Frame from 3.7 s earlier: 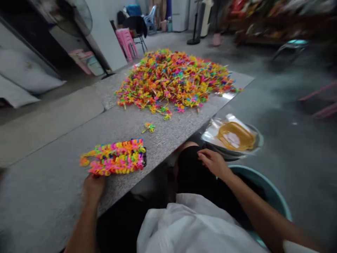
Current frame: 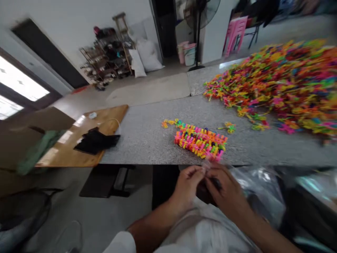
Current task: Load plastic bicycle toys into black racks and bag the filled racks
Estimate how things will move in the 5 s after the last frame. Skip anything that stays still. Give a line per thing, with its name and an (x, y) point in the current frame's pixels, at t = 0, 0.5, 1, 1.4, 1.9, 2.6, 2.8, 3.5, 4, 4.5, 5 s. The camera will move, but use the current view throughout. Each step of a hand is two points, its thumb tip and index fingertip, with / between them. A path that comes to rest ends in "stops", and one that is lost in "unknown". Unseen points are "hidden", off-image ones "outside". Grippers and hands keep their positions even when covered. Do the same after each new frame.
black rack filled with colorful bicycle toys: (201, 142) (201, 142) (201, 142) (201, 142) (201, 142) (201, 142) (201, 142) (201, 142) (201, 142) (200, 160) (195, 175)
clear plastic bag: (250, 186) (253, 185) (245, 175) (263, 183) (273, 180) (223, 155) (221, 144) (184, 107) (178, 122) (187, 131) (196, 145)
left hand: (207, 170)/(208, 174) (216, 170)/(213, 175) (223, 166)/(220, 172) (236, 183)/(228, 191) (233, 193)/(223, 195) (203, 138)/(203, 133) (203, 135)/(197, 136) (168, 121)/(168, 121) (174, 141)/(175, 139) (177, 147)/(179, 148) (173, 157)/(176, 158)
right hand: (208, 177)/(207, 177) (219, 179)/(220, 176) (233, 179)/(241, 188) (268, 185)/(272, 193) (315, 166)/(329, 180) (248, 163)/(252, 165) (240, 148)/(243, 153) (198, 98)/(202, 106) (191, 122)/(195, 126) (197, 135)/(201, 141) (203, 148)/(200, 156)

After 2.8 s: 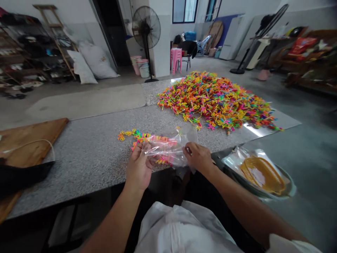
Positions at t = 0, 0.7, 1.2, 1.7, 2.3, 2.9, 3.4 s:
black rack filled with colorful bicycle toys: (158, 150) (158, 150) (158, 150) (155, 168) (151, 184) (157, 190) (159, 190)
clear plastic bag: (168, 148) (136, 119) (133, 133) (143, 141) (152, 153) (152, 152) (158, 161)
left hand: (149, 144)/(147, 145) (121, 135)/(122, 134) (130, 154)/(132, 151) (134, 160)/(137, 160) (130, 172)/(135, 172) (143, 172)/(143, 170) (134, 185)/(136, 179)
right hand: (183, 148)/(186, 151) (147, 109)/(152, 116) (146, 132)/(150, 135) (153, 143)/(156, 148) (157, 154)/(157, 163) (159, 150)/(155, 153) (168, 167)/(163, 168)

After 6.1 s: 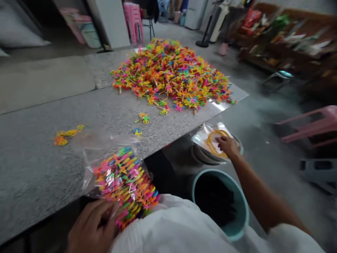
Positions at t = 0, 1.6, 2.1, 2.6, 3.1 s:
black rack filled with colorful bicycle toys: (125, 186) (122, 192) (126, 196) (90, 204) (163, 180)
clear plastic bag: (113, 172) (113, 186) (120, 191) (87, 193) (165, 160)
small white paper label: (217, 143) (120, 195) (124, 196) hidden hidden
left hand: (112, 209)/(112, 206) (114, 228)/(114, 235) outside (23, 167)/(11, 176) (150, 116)/(129, 117)
right hand: (212, 138)/(213, 144) (150, 194)/(142, 193) (162, 222)/(156, 222) (121, 129)/(133, 137) (208, 110)/(200, 117)

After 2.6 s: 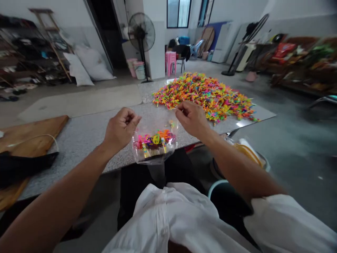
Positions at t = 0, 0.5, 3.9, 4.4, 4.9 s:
black rack filled with colorful bicycle toys: (154, 143) (189, 139) hidden hidden hidden
clear plastic bag: (154, 137) (192, 129) hidden hidden hidden
left hand: (140, 119)/(134, 122) (189, 104)/(180, 105) (165, 156)/(162, 157) (166, 138)/(162, 130) (172, 126)/(170, 120)
right hand: (175, 110)/(177, 116) (215, 103)/(213, 111) unknown

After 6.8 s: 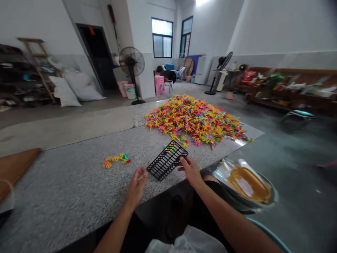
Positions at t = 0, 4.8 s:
empty black slotted rack: (167, 160) (158, 168)

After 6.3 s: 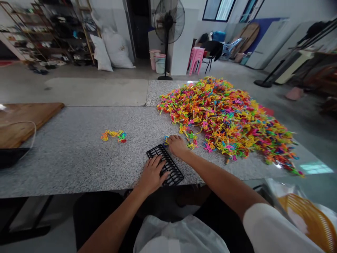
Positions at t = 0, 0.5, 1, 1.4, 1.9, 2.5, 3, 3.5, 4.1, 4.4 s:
blue and yellow toy bicycle: (167, 140) (170, 148) (120, 138) (117, 140) stops
green and yellow toy bicycle: (176, 142) (178, 145) (177, 142) (181, 149) (187, 147) (169, 137) (161, 141) (160, 143) stops
left hand: (168, 172)/(166, 161) (166, 152)/(165, 146) (122, 140)/(115, 136) (164, 172)/(166, 164) (159, 167)/(159, 159) (166, 170)/(165, 160) stops
right hand: (169, 145)/(167, 142) (173, 150)/(172, 153) (178, 143)/(178, 142) (184, 149)/(182, 148) (187, 153)/(190, 153) (166, 146)/(168, 148) (160, 149)/(160, 148) (159, 150)/(160, 148) (159, 148)/(159, 148) (168, 147)/(166, 148)

